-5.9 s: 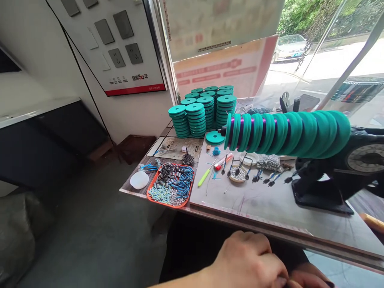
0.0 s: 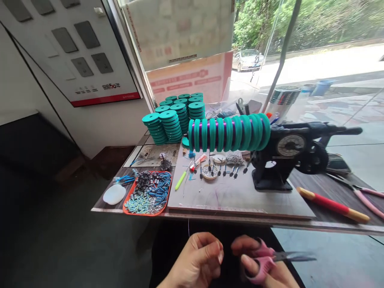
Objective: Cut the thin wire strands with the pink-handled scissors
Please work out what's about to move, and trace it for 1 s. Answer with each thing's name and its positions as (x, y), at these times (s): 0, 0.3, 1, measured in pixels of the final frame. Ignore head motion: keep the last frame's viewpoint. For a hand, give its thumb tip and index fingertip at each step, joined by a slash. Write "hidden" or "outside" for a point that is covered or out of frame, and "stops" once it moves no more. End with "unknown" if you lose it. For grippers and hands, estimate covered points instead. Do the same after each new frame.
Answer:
pink-handled scissors: hidden (265, 249) (277, 247)
thin purple wire strands: (189, 230) (197, 229) hidden
left hand: (221, 242)/(214, 254) (230, 245)/(224, 252) (244, 239)/(239, 236)

